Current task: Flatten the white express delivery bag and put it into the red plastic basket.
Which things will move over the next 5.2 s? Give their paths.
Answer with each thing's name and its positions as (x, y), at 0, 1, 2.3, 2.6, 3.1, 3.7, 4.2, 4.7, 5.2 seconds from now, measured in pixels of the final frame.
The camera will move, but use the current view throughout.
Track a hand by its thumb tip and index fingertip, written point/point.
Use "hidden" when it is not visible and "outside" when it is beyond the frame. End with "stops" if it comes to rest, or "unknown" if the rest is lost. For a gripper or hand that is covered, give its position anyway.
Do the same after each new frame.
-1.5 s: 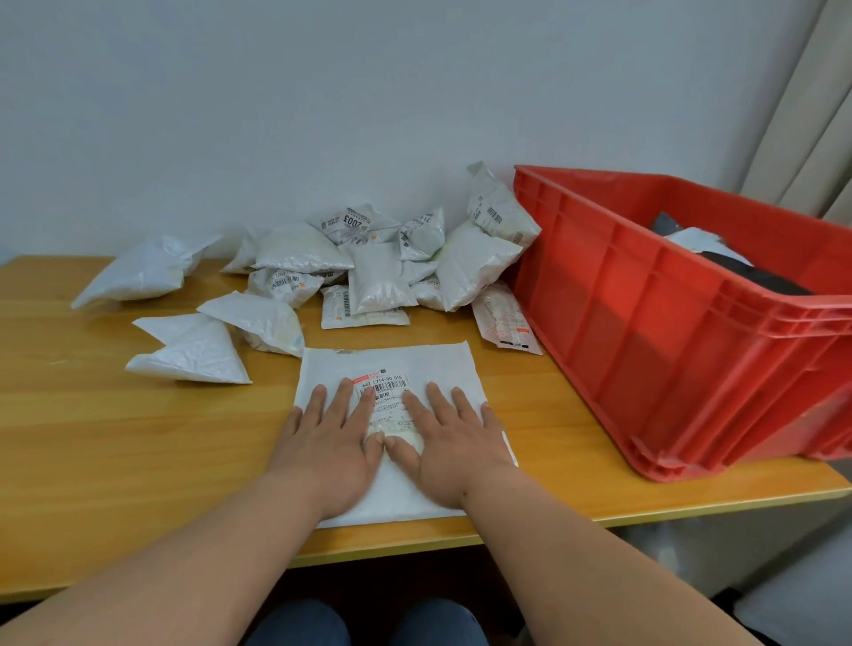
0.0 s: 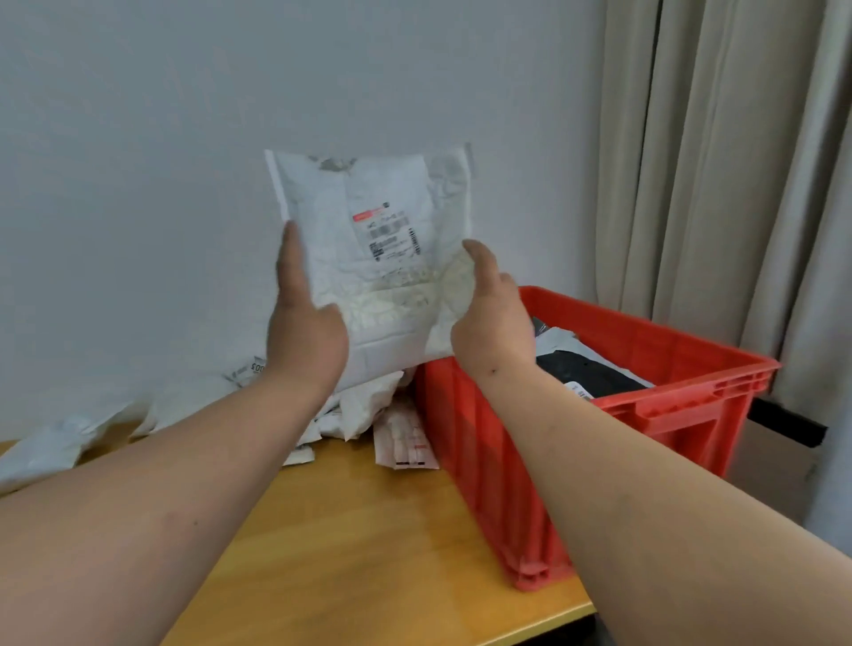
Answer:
large white padded mailer with red-marked label: (377, 264) (550, 375) hidden hidden (542, 368) stops
small white delivery bag with printed label: (186, 402) (186, 402) (186, 402) (186, 402) (206, 379) (252, 572) (250, 580) (254, 585) (255, 587)
left hand: (325, 312)/(294, 216) (529, 368)/(510, 370) (179, 447)/(176, 429) (171, 453)/(175, 428) (136, 364)/(147, 352) (213, 546)/(199, 507) (235, 561)/(233, 516) (239, 565)/(243, 526) (239, 566)/(245, 528)
right hand: (485, 318)/(467, 237) (584, 379)/(590, 372) (244, 447)/(244, 443) (228, 454)/(229, 450) (226, 398)/(259, 359) (275, 524)/(303, 504) (244, 564)/(265, 509) (243, 568)/(269, 521) (241, 570)/(270, 523)

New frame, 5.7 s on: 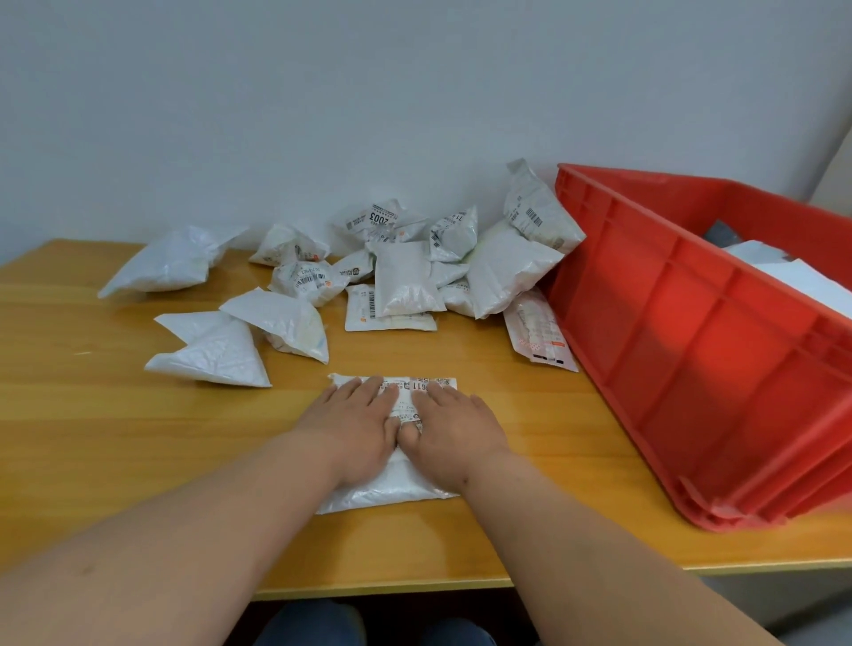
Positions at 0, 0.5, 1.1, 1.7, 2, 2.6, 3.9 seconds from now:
left hand: (395, 412)/(395, 378) (408, 468)/(395, 399) (400, 443)/(374, 395) (381, 425)/(378, 400) (390, 420)/(382, 386) (383, 431)/(384, 390) (390, 428)/(387, 387)
right hand: (406, 419)/(414, 390) (408, 422)/(423, 394) (400, 435)/(406, 390) (384, 435)/(408, 397) (392, 432)/(408, 389) (390, 439)/(404, 390) (401, 441)/(410, 392)

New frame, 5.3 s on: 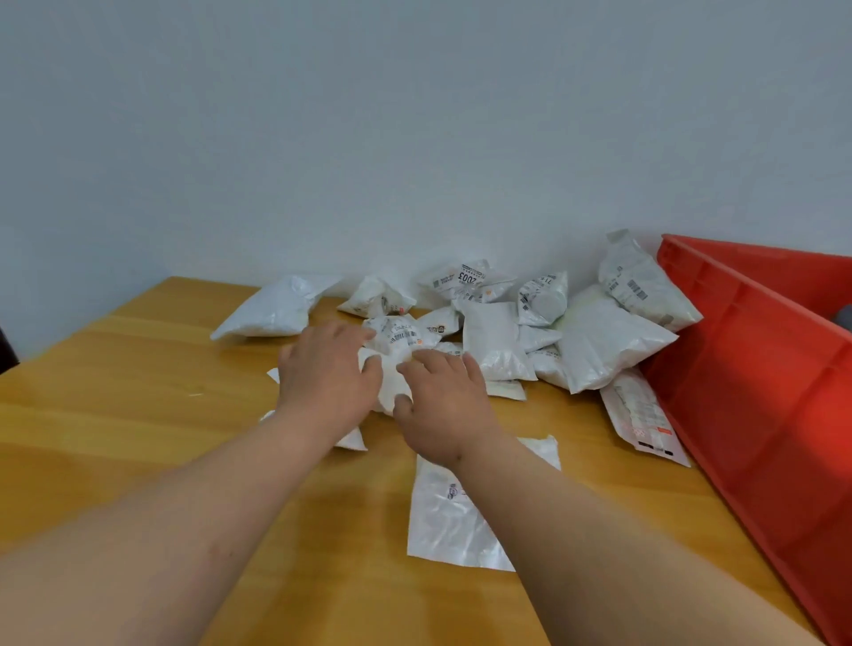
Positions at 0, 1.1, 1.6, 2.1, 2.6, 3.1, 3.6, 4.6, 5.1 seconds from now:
white delivery bag with barcode and black logo: (274, 308) (280, 259) (394, 357) (463, 430) (503, 467) (502, 486) (492, 496) stops
left hand: (374, 348)/(373, 322) (271, 262)/(264, 232) (318, 310)/(330, 277) (396, 347)/(398, 359) (451, 383)/(415, 354) (487, 425)/(479, 404) (481, 453)/(476, 421) (504, 484)/(470, 433) (516, 530)/(471, 434)
right hand: (399, 391)/(398, 362) (326, 324)/(330, 314) (469, 296)/(504, 282) (545, 380)/(516, 407) (595, 416)/(603, 404) (528, 450)/(528, 425) (512, 475)/(517, 435) (510, 479)/(504, 450) (511, 483)/(507, 445)

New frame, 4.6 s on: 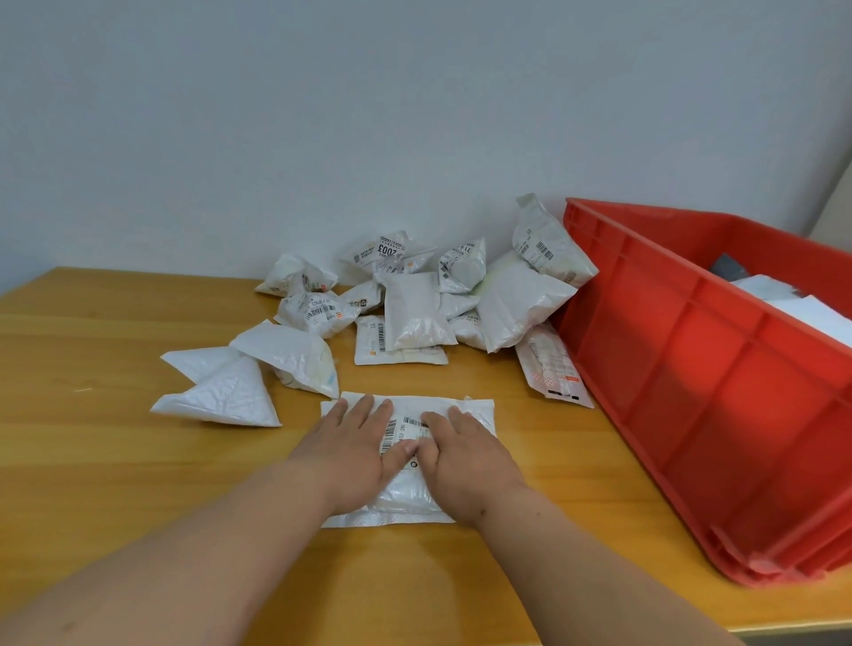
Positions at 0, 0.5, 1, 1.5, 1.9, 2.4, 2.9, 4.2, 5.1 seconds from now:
white delivery bag with barcode and black logo: (407, 457) (405, 458) (406, 459) (404, 460) (404, 460) (408, 477) (405, 479) (405, 473) (611, 161)
left hand: (415, 440)/(388, 398) (422, 479)/(388, 399) (400, 429)/(385, 393) (401, 446)/(394, 405) (403, 446)/(393, 400) (407, 438)/(405, 403) (408, 450)/(401, 406) (379, 435)/(338, 416) (571, 181)/(543, 103)
right hand: (424, 436)/(422, 411) (425, 439)/(424, 406) (421, 446)/(423, 400) (409, 469)/(417, 415) (405, 470)/(414, 417) (414, 446)/(422, 407) (412, 464)/(414, 417) (422, 455)/(472, 425) (689, 185)/(735, 105)

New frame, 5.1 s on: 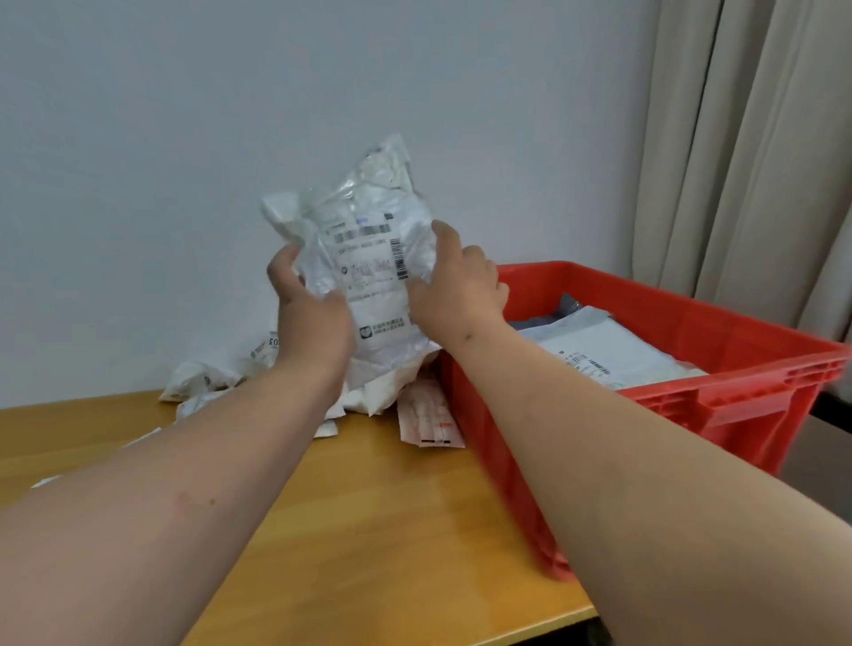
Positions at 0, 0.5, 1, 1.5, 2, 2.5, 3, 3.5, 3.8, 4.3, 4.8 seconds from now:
white delivery bag with barcode and black logo: (366, 266) (575, 315) (563, 342) stops
plain white glossy delivery bag: (382, 388) (382, 388) (382, 388) (382, 388) (395, 369) (372, 410) (332, 517) (334, 520) (335, 516) (335, 516) (330, 521)
left hand: (326, 288)/(293, 242) (553, 338)/(554, 296) (533, 314)/(526, 317) (327, 413)/(315, 395) (321, 410)/(318, 390) (294, 394)/(266, 369) (287, 533)/(308, 495) (295, 523)/(319, 495) (303, 518)/(324, 494) (301, 527)/(321, 494) (298, 547)/(319, 507)
right hand: (417, 276)/(437, 219) (620, 319)/(625, 300) (578, 338)/(583, 320) (365, 394)/(373, 375) (413, 366)/(420, 363) (446, 394)/(438, 386) (340, 523)/(350, 477) (343, 526)/(361, 520) (337, 527)/(365, 512) (336, 532)/(361, 507) (333, 545)/(356, 506)

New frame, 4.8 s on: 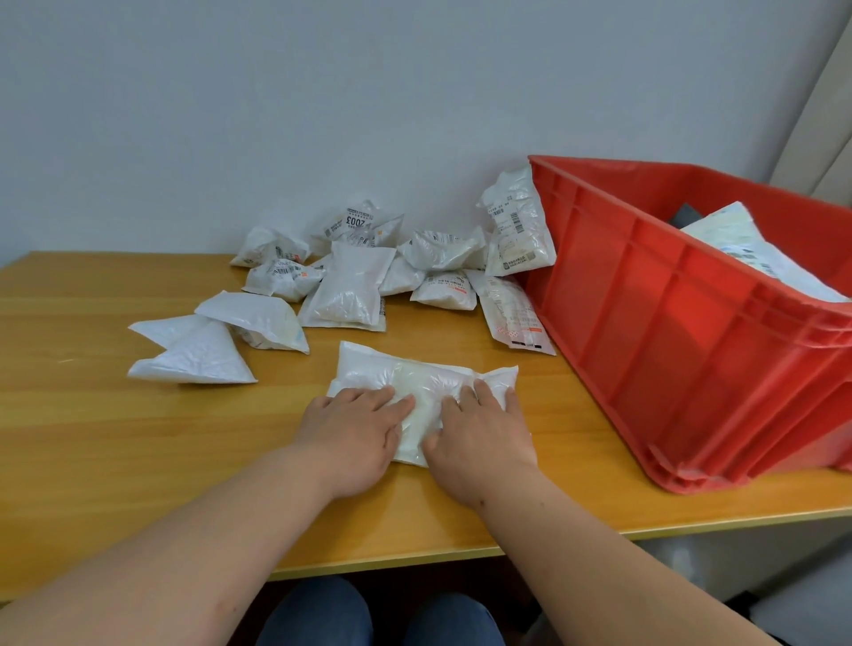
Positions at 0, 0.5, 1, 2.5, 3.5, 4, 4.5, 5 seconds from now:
plain white glossy delivery bag: (419, 402) (422, 404) (420, 411) (414, 413) (400, 409) (398, 421) stops
left hand: (401, 419)/(417, 387) (401, 407)/(415, 377) (398, 400)/(401, 370) (385, 401)/(377, 369) (416, 442)/(401, 376) (405, 467)/(393, 381) (394, 395)/(372, 359) (389, 389)/(375, 349)
right hand: (435, 424)/(450, 392) (440, 420)/(451, 412) (405, 403)/(411, 375) (437, 404)/(449, 379) (413, 441)/(422, 400) (404, 415)/(415, 402) (397, 378)/(405, 372) (395, 377)/(396, 350)

